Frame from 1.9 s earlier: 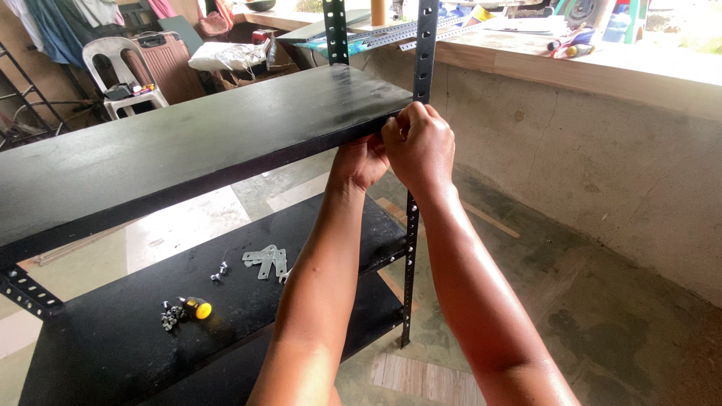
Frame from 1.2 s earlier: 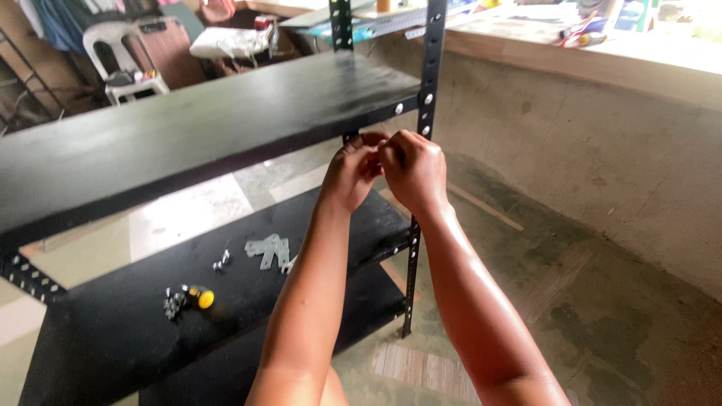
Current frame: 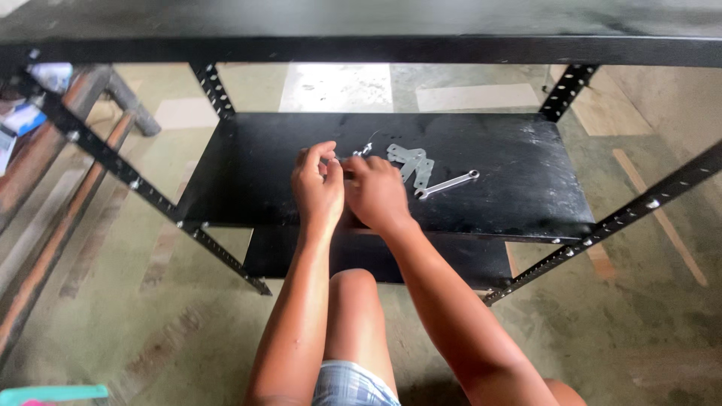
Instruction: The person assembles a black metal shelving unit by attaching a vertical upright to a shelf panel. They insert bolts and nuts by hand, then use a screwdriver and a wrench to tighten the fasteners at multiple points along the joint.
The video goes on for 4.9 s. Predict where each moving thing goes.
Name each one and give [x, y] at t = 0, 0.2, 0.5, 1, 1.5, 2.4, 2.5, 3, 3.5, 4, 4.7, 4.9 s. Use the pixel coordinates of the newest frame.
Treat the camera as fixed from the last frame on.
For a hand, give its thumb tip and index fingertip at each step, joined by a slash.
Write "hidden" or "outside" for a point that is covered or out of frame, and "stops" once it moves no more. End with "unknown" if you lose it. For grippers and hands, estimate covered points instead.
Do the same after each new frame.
stubby black and yellow screwdriver: [347, 174] [442, 153] [572, 162] [690, 177] [685, 129] hidden hidden hidden hidden hidden hidden hidden
small silver wrench: [447, 185] [460, 180] [473, 175] [495, 168] [565, 121] [715, 55] [720, 46] outside hidden hidden hidden hidden
left hand: [333, 158]/[334, 143] [402, 155]/[405, 144] [481, 181]/[479, 177] [484, 164]/[480, 163] [551, 127]/[547, 123] outside outside outside outside outside outside outside
right hand: [354, 181]/[351, 164] [437, 175]/[446, 157] [544, 181]/[561, 155] [633, 193]/[644, 168] [606, 170]/[627, 153] outside outside outside outside outside outside outside

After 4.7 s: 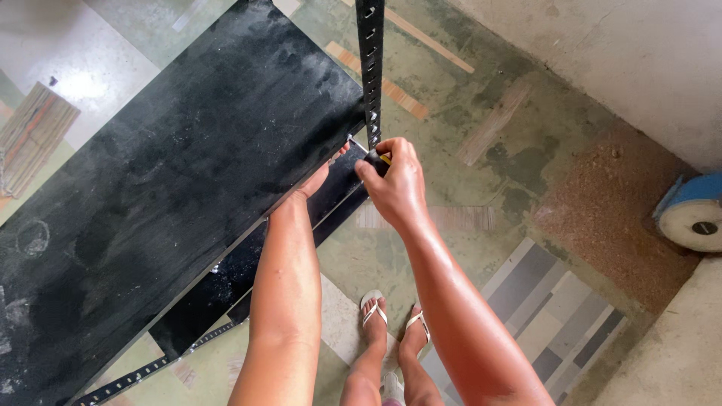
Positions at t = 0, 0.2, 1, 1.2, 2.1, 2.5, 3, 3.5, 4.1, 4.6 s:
stubby black and yellow screwdriver: [375, 160] [364, 154] [373, 158] [371, 158] [373, 158] [360, 154] [369, 160] [366, 159] stops
left hand: [333, 138]/[334, 129] [336, 138]/[337, 130] [338, 138]/[339, 136] [338, 137]/[338, 132] [338, 139]/[340, 141] [332, 135]/[331, 129] [321, 135]/[322, 123] [321, 132]/[318, 117] [341, 137]/[342, 137] [342, 139]/[337, 127]
right hand: [360, 160]/[379, 154] [362, 157]/[375, 164] [360, 156]/[375, 155] [357, 156]/[374, 150] [361, 151]/[374, 152] [358, 158]/[373, 162] [356, 155]/[369, 159] [353, 152]/[371, 146] [358, 148]/[364, 149] [356, 150]/[367, 158]

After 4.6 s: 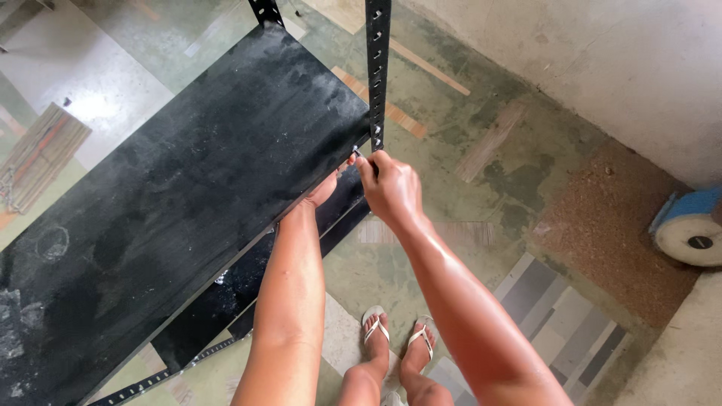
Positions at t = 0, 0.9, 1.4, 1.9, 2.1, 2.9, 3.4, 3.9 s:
stubby black and yellow screwdriver: [371, 166] [368, 206] [317, 274] [251, 352] [240, 361] [266, 352] [251, 294] [254, 281]
small silver wrench: hidden [331, 208] [301, 242] [241, 323] [233, 331] [269, 326] [248, 279] [255, 267]
left hand: [347, 151]/[342, 140] [322, 221]/[327, 209] [259, 321]/[260, 312] outside outside outside [210, 341]/[195, 331] [219, 325]/[209, 320]
right hand: [361, 162]/[371, 169] [355, 208]/[351, 204] [270, 318]/[269, 309] outside outside outside [224, 316]/[225, 307] [261, 238]/[264, 233]

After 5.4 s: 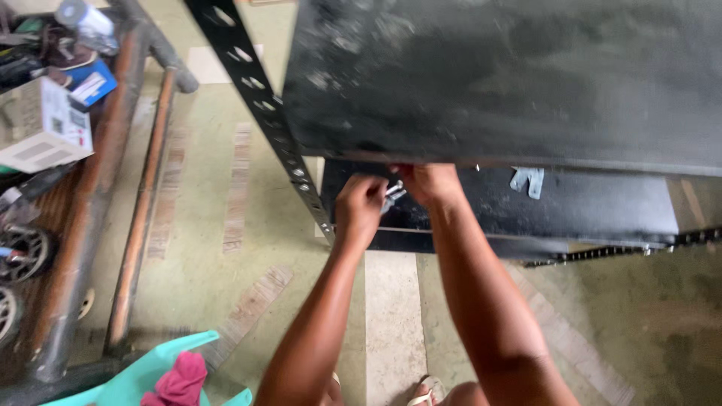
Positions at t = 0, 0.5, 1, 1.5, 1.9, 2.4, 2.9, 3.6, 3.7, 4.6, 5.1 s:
small silver bolt: hidden [286, 201] [280, 183] [277, 184] [283, 186] [280, 182] [287, 187] hidden hidden hidden hidden
left hand: [381, 188]/[381, 184] [278, 214]/[275, 202] [270, 197]/[271, 189] [267, 196]/[269, 191] [274, 195]/[273, 192] [266, 191]/[271, 191] [276, 190]/[216, 192] [272, 194]/[218, 157] stops
right hand: [405, 139]/[399, 142] [295, 167]/[298, 169] [300, 169]/[300, 169] [287, 167]/[287, 172] [288, 166]/[285, 166] [284, 172]/[291, 183] [284, 170]/[284, 162] [274, 172]/[271, 168] [281, 169]/[278, 169] [287, 158]/[275, 168] [304, 154]/[287, 166]

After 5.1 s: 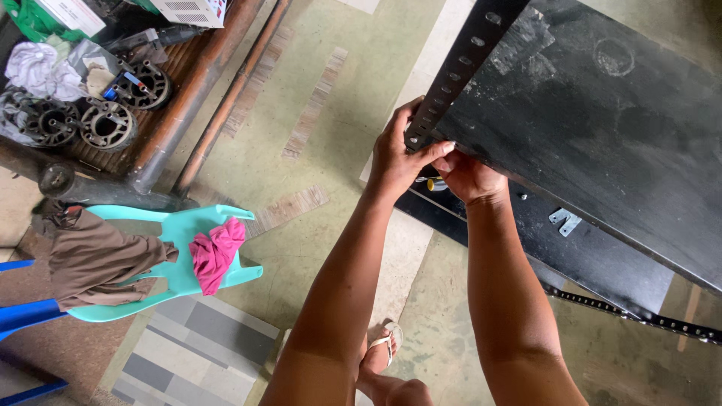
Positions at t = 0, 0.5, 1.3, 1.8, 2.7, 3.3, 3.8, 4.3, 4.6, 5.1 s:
small silver bolt: hidden hidden hidden hidden hidden hidden hidden [409, 232] [414, 238] [427, 244]
left hand: [452, 145]/[424, 99] [452, 143]/[423, 99] [450, 153]/[415, 110] [468, 216]/[463, 204] [478, 184]/[475, 183] [444, 218]/[441, 216] [412, 246]/[404, 242] [409, 241]/[406, 227] [414, 241]/[410, 231] [426, 248]/[423, 241]
right hand: [481, 124]/[457, 126] [485, 126]/[462, 129] [470, 167]/[460, 176] [487, 211]/[485, 214] [523, 204]/[524, 201] [454, 214]/[451, 206] [423, 230]/[413, 227] [423, 230]/[414, 226] [425, 241]/[416, 239] [442, 246]/[429, 243]

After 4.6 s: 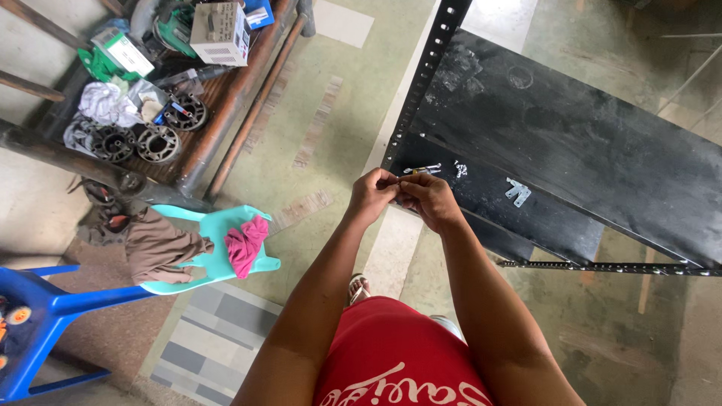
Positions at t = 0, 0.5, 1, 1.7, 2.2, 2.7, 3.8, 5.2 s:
small silver bolt: [398, 183] [406, 186] [439, 189] [401, 153] [395, 142] [396, 139] hidden hidden
left hand: [398, 185]/[396, 181] [405, 188]/[404, 186] [436, 192]/[434, 192] [399, 156]/[397, 154] [395, 147]/[392, 144] [396, 142]/[393, 140] [398, 139]/[395, 131] [399, 138]/[397, 132]
right hand: [404, 181]/[400, 182] [414, 184]/[407, 185] [446, 186]/[439, 189] [420, 134]/[412, 139] [409, 127]/[404, 130] [408, 131]/[404, 132] [405, 131]/[401, 131] [410, 135]/[404, 132]

